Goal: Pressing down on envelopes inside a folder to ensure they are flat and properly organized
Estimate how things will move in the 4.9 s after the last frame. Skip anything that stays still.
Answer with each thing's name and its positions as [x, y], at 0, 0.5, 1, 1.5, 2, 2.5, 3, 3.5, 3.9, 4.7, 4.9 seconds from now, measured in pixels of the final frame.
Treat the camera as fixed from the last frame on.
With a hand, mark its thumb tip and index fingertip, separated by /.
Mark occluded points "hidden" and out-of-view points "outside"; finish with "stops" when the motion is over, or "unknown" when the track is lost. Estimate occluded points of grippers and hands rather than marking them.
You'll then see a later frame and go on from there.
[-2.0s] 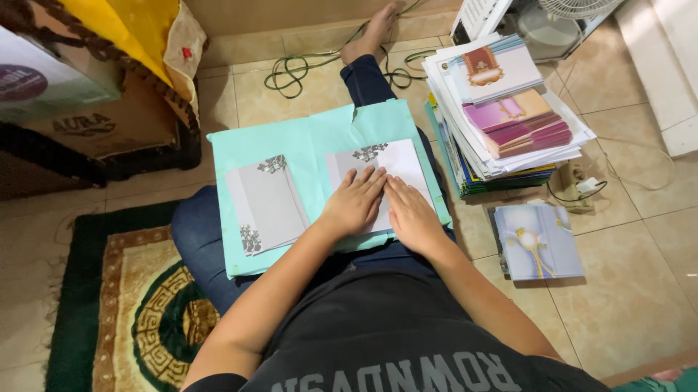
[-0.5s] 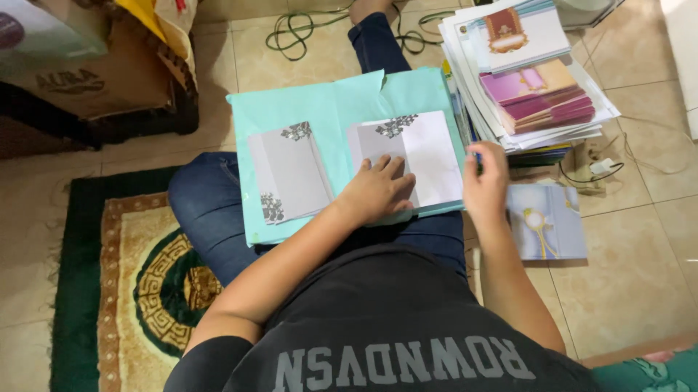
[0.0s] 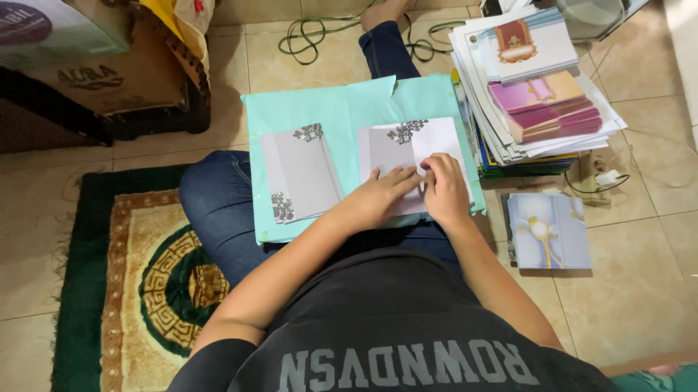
grey floral folding card: [394, 163] [298, 171] stops
grey floral folding card: [438, 144] [438, 144] [438, 144] [414, 146] [419, 150] [421, 151] [424, 145] [414, 143] [403, 155] stops
left hand: [398, 205]/[423, 177] [346, 217]/[347, 186] [349, 221]/[345, 223] [426, 185]/[433, 159] [423, 223]/[418, 162] [418, 210]/[416, 158] [425, 204]/[415, 159] [393, 152]/[378, 128] [407, 160]/[409, 130] [402, 156]/[400, 127] [402, 156]/[400, 127]
right hand: [430, 171]/[425, 167] [424, 173]/[424, 169] [421, 174]/[422, 166] [429, 172]/[426, 165] [451, 171]/[462, 154] [444, 167]/[461, 153] [471, 149]/[463, 155] [411, 184]/[411, 161] [420, 183]/[410, 161] [417, 175]/[404, 147] [411, 151]/[402, 123]

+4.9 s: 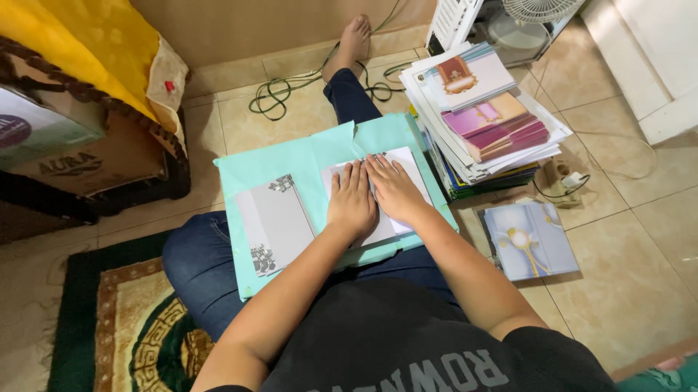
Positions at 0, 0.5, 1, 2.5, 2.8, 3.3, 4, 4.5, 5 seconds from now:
right hand: [379, 188]/[365, 164] [389, 215]/[375, 190] [388, 208]/[374, 184] [383, 200]/[370, 177] [392, 226]/[379, 200] [377, 186]/[366, 164] [378, 186]/[363, 164] [393, 217]/[373, 195] [384, 198]/[365, 177]

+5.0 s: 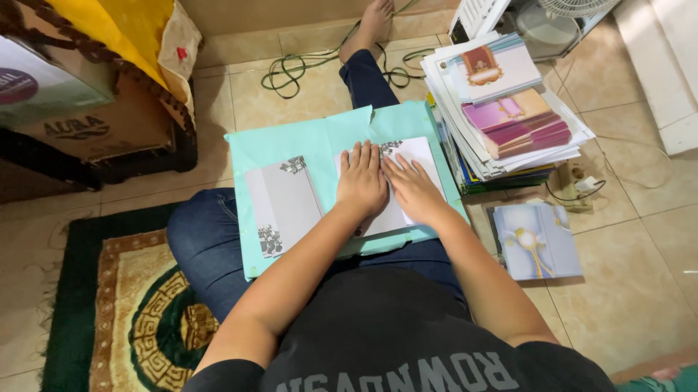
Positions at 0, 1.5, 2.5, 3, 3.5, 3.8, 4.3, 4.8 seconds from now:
left hand: [381, 172]/[377, 147] [390, 178]/[387, 152] [389, 198]/[382, 169] stops
right hand: [397, 187]/[380, 164] [405, 215]/[395, 188] [404, 212]/[386, 186] [393, 172]/[373, 148] [406, 209]/[386, 184] [388, 164]/[370, 142] [405, 210]/[394, 184] [389, 163]/[380, 143]

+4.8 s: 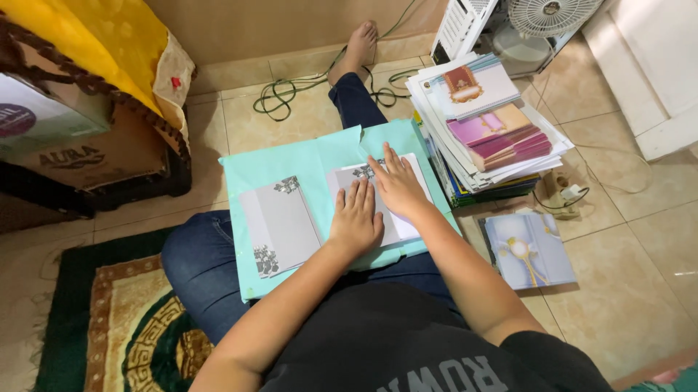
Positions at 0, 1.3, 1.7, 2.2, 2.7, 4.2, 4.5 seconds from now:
right hand: [379, 180]/[369, 160] [392, 220]/[381, 195] [381, 188]/[371, 167] [391, 214]/[379, 190] [389, 206]/[370, 185] [385, 197]/[369, 177] [396, 220]/[384, 197]

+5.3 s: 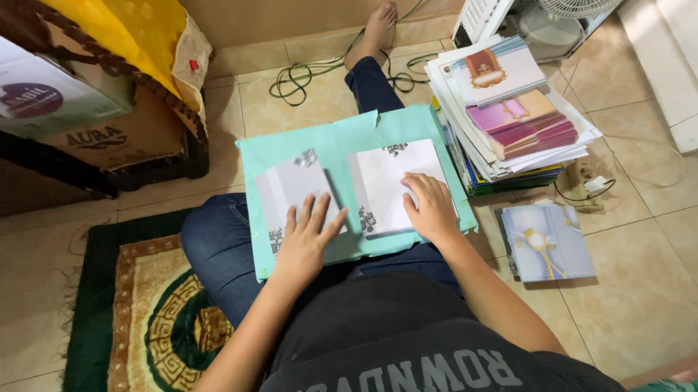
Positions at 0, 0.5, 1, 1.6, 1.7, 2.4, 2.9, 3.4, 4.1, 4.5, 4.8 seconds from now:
grey floral folding card: [398, 187] [398, 187] [397, 185] [402, 184] [402, 183] [386, 183] [379, 190] stops
left hand: [327, 236]/[347, 212] [392, 228]/[400, 201] [403, 204]/[405, 175] [402, 185]/[402, 173] [399, 183]/[403, 174] [384, 182]/[372, 150] [402, 201]/[399, 174] [391, 178]/[391, 151] [390, 175]/[384, 149] stops
right hand: [404, 196]/[401, 183] [406, 198]/[402, 185] [416, 198]/[438, 171] [407, 209]/[403, 182] [409, 207]/[402, 184] [405, 206]/[401, 183] [412, 208]/[399, 188] [413, 213]/[394, 190] [411, 212]/[395, 189] [397, 170]/[388, 147] [400, 176]/[391, 155]

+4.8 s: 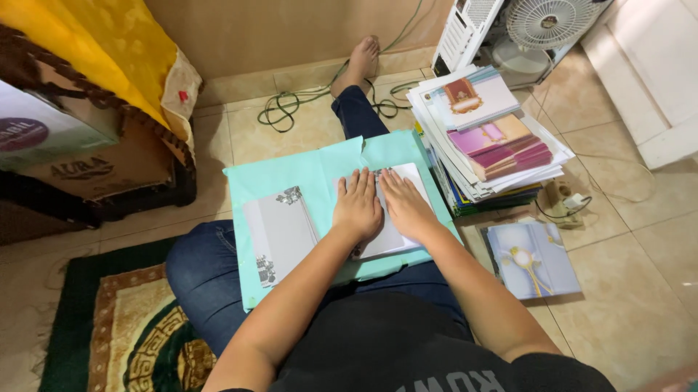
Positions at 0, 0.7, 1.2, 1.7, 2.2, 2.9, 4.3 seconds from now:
left hand: [377, 199]/[371, 175] [376, 198]/[369, 175] [389, 206]/[396, 188] [385, 206]/[389, 183] [381, 203]/[379, 178] [380, 201]/[375, 176] [378, 201]/[373, 176]
right hand: [388, 200]/[378, 180] [385, 192]/[370, 172] [400, 235]/[390, 210] [403, 237]/[390, 210] [391, 207]/[383, 183] [389, 200]/[378, 180] [390, 208]/[377, 187]

